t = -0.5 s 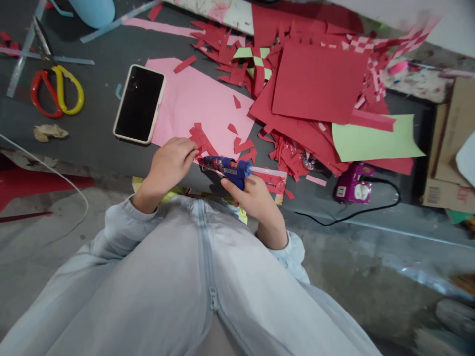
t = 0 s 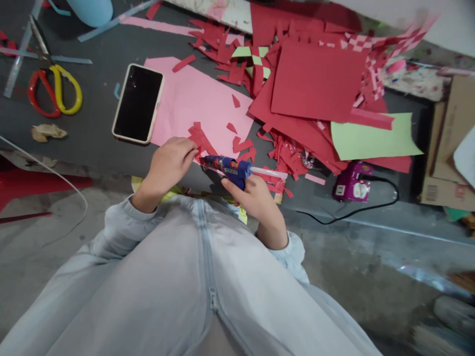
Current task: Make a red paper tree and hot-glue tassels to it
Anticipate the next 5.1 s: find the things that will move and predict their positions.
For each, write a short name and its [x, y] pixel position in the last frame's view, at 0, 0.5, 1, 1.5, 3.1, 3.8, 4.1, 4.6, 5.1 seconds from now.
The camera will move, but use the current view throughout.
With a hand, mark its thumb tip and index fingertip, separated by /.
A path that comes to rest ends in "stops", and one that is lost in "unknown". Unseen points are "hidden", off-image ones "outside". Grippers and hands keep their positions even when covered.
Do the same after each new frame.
blue hot glue gun: [229, 168] [232, 170] [234, 171] [235, 172] [259, 171] [257, 171] [271, 169] [302, 189] [300, 178]
left hand: [195, 151]/[195, 154] [196, 151]/[195, 155] [196, 152]/[195, 155] [197, 151]/[196, 155] [189, 173]/[201, 165] [196, 174]/[203, 165] [195, 175]/[204, 165] [196, 163]/[198, 154] [198, 159]/[199, 151]
right hand: [223, 180]/[238, 191] [224, 183]/[240, 197] [226, 185]/[244, 198] [225, 185]/[244, 199] [242, 183]/[253, 198] [243, 182]/[248, 190] [260, 181]/[270, 175] [295, 200]/[311, 197] [292, 189]/[312, 190]

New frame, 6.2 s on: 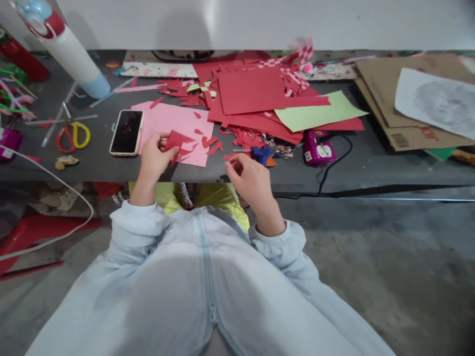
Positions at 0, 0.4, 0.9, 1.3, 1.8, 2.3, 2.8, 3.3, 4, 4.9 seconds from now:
red paper tree cutout: [177, 144] [197, 181] [200, 181] [195, 162] [188, 159] [167, 165] [177, 153] [175, 145] [192, 152] [183, 164]
left hand: [178, 150]/[172, 139] [203, 187]/[193, 179] [207, 188]/[196, 179] [201, 167]/[192, 160] [192, 164]/[184, 159] [173, 167]/[166, 162] [185, 156]/[177, 156] [183, 147]/[174, 151] [199, 155]/[190, 157] [180, 169]/[179, 169]
right hand: [228, 164]/[229, 166] [208, 188]/[207, 187] [208, 184]/[207, 184] [208, 157]/[209, 165] [203, 144]/[204, 148] [203, 151]/[211, 164] [195, 164]/[194, 170] [186, 181]/[191, 184] [186, 175]/[193, 180] [218, 139]/[218, 139]

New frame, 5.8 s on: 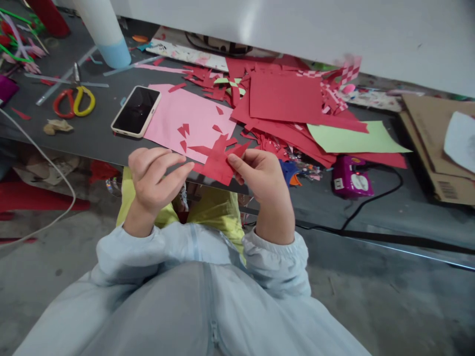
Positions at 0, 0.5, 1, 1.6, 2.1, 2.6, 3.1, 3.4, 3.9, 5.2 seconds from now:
red paper tree cutout: [218, 163] [215, 173] [227, 172] [226, 160] [206, 158] [208, 164] [206, 165] [209, 174] [198, 176] [190, 157]
left hand: [187, 167]/[188, 169] [183, 164]/[187, 156] [183, 166]/[181, 168] [208, 174]/[217, 153] [204, 159]/[193, 160] [207, 168]/[195, 169] [208, 169]/[195, 170] [211, 176]/[202, 173] [197, 162]/[190, 168] [191, 160]/[182, 168]
right hand: [223, 155]/[239, 176] [221, 165]/[239, 183] [229, 165]/[248, 183] [231, 155]/[242, 175] [248, 147]/[243, 158] [227, 155]/[231, 164] [220, 161]/[222, 165] [220, 163]/[227, 169] [237, 152]/[229, 164] [215, 180]/[219, 188]

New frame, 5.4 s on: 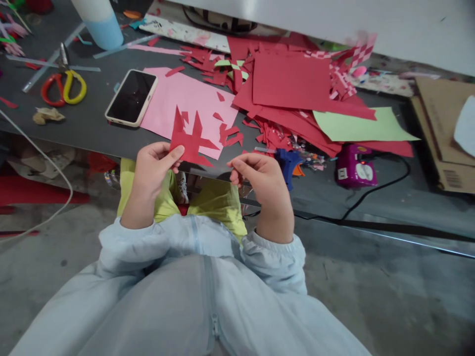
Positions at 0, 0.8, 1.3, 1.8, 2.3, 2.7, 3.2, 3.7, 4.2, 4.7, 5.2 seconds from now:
red paper tree cutout: [186, 144] [178, 131] [177, 102] [173, 91] [171, 96] [173, 105] [166, 105] [164, 95] [163, 96] [173, 119] [177, 124]
left hand: [187, 148]/[179, 157] [182, 148]/[175, 154] [158, 97]/[170, 133] [167, 102]/[161, 122] [162, 98]/[165, 121] [154, 102]/[161, 116] [159, 103]/[155, 107] [164, 101]/[155, 109] [163, 107]/[159, 118] [174, 132]/[168, 139] [177, 138]/[171, 145]
right hand: [229, 161]/[229, 168] [191, 131]/[203, 143] [199, 116]/[197, 122] [216, 93]/[221, 88] [196, 114]/[207, 104] [194, 117]/[205, 108] [187, 126]/[189, 122] [206, 91]/[192, 128] [182, 108]/[198, 132] [188, 122]/[199, 139] [189, 132]/[199, 140]

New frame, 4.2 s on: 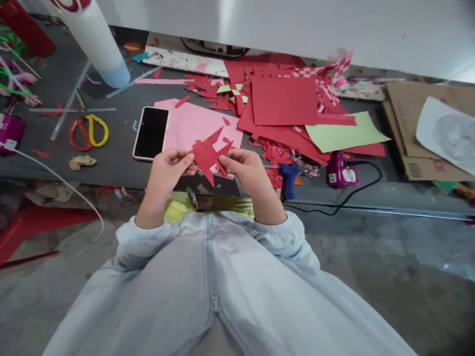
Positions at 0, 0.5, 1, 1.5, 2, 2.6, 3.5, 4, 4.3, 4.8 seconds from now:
red paper tree cutout: [206, 155] [210, 165] [211, 167] [229, 169] [234, 159] [218, 164] [222, 152] stops
left hand: [199, 155]/[191, 159] [202, 167]/[197, 172] [205, 170]/[199, 175] [200, 175]/[199, 179] [197, 158]/[202, 148] [195, 160]/[197, 157] [255, 163]/[255, 161] [257, 163]/[256, 161] [258, 167]/[256, 165] [259, 171]/[257, 171]
right hand: [217, 157]/[226, 169] [218, 162]/[224, 170] [217, 167]/[223, 169] [233, 172]/[240, 175] [240, 163]/[245, 165] [227, 162]/[226, 163] [320, 162]/[313, 166] [319, 148]/[309, 154] [321, 140]/[311, 142] [326, 131]/[314, 132]

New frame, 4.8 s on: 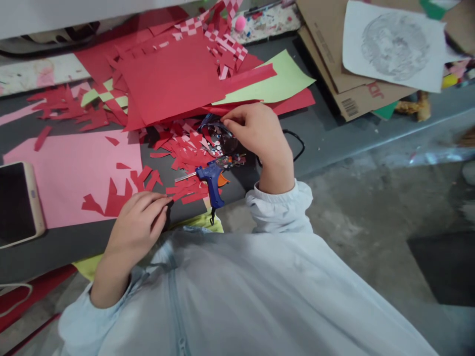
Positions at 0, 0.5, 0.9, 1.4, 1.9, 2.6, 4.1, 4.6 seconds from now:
small shiny bead ornament: hidden hidden hidden [213, 141] [161, 215] [80, 287] [107, 248] [110, 242]
left hand: [165, 209]/[170, 202] [166, 209]/[171, 202] [168, 210]/[173, 202] [164, 207]/[171, 199] [162, 223]/[169, 213] [76, 293]/[89, 281] [103, 255]/[113, 242] [107, 246]/[116, 235]
right hand: [227, 122]/[221, 124] [220, 141]/[212, 144] [213, 143]/[208, 146] [214, 141]/[213, 146] [155, 215]/[167, 206] [75, 306]/[92, 282] [89, 266]/[121, 243] [90, 259]/[118, 243]

